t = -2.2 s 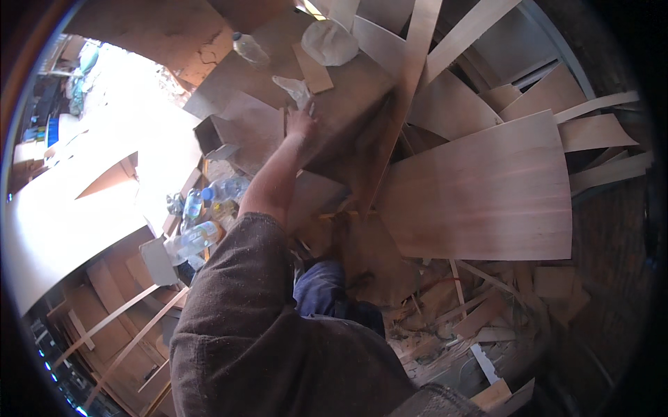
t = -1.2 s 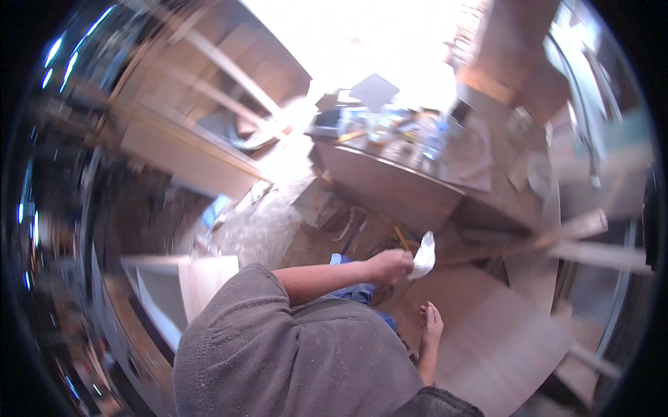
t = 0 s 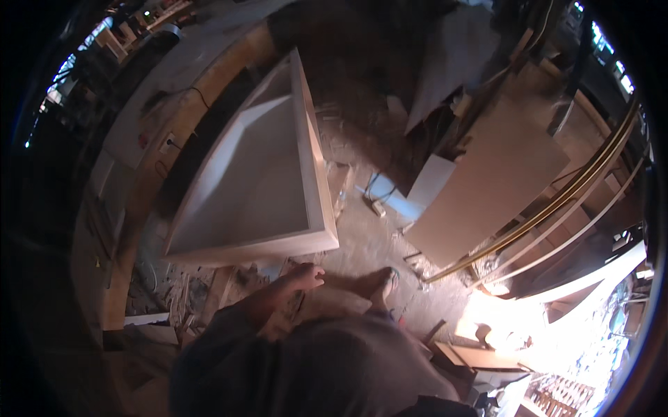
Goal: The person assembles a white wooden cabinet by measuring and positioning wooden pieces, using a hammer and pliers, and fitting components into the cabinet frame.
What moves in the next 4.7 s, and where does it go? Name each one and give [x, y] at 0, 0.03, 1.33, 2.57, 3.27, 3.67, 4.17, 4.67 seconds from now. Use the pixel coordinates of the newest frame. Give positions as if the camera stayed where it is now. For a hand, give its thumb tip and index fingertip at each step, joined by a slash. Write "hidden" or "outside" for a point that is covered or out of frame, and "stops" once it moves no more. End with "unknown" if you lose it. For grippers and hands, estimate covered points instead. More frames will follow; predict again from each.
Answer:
small white plastic glue bag: hidden hidden [410, 49] outside outside outside stops
long narrow wooden strip: hidden hidden [273, 12] [273, 12] [281, 11] [297, 5] outside outside
left hand: [320, 286]/[320, 276] [324, 291]/[324, 281] [322, 120]/[317, 123] [270, 22]/[261, 23] [282, 21]/[276, 20] [301, 11]/[297, 11] outside outside
right hand: [435, 341]/[429, 343] [437, 337]/[432, 339] [414, 41]/[410, 46] outside outside outside/[289, 2] stops

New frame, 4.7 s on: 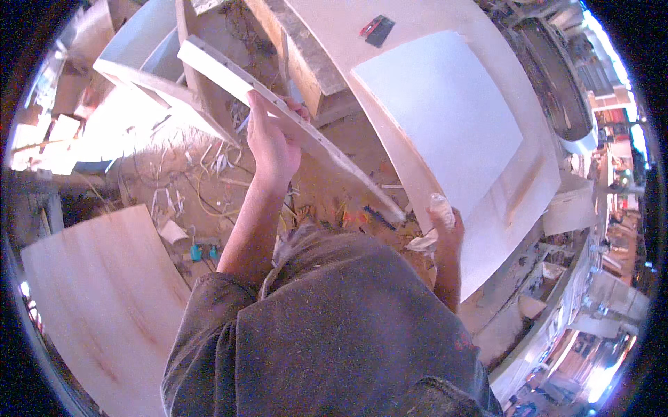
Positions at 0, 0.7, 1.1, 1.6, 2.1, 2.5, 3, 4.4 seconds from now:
small white plastic glue bag: [440, 215] [478, 95] [487, 96] [490, 103] [486, 105] [464, 109] [449, 120] [405, 137]
long narrow wooden strip: [297, 125] [372, 113] [385, 115] [385, 115] [388, 114] [392, 109] [400, 107] [409, 98]
left hand: [257, 95]/[284, 95] [370, 105]/[376, 116] [386, 112]/[387, 118] [385, 115]/[384, 117] [388, 115]/[386, 116] [388, 109]/[385, 113] [392, 99]/[393, 103] [401, 73]/[405, 80]
right hand: [434, 212]/[440, 205] [462, 85]/[466, 75] [473, 85]/[477, 82] [476, 90]/[479, 90] [472, 91]/[477, 89] [452, 95]/[463, 93] [436, 110]/[444, 107] [402, 138]/[405, 126]

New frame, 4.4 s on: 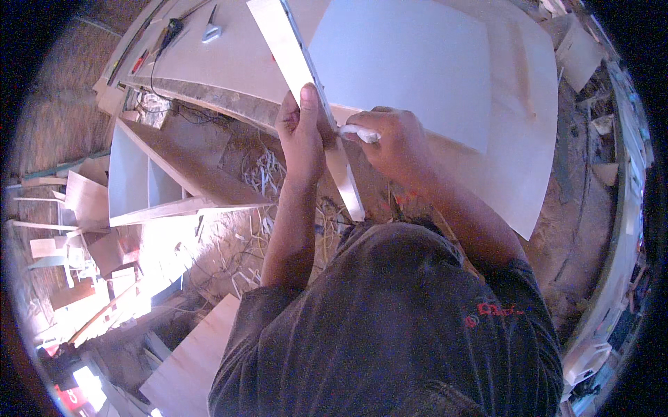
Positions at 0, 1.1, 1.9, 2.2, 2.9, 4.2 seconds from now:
small white plastic glue bag: [362, 133] [372, 168] [445, 182] [486, 187] [520, 163] [296, 44]
long narrow wooden strip: [319, 115] [270, 103] [249, 128] [297, 143] [376, 142] [405, 132]
left hand: [306, 88]/[320, 87] [198, 73]/[227, 57] [159, 157]/[170, 148] [217, 149]/[227, 144] [313, 127]/[316, 126] [416, 176]/[413, 177]
right hand: [360, 137]/[354, 124] [371, 170]/[369, 160] [434, 172]/[435, 167] [500, 166]/[493, 163] [527, 153]/[526, 149] [439, 185]/[442, 183]

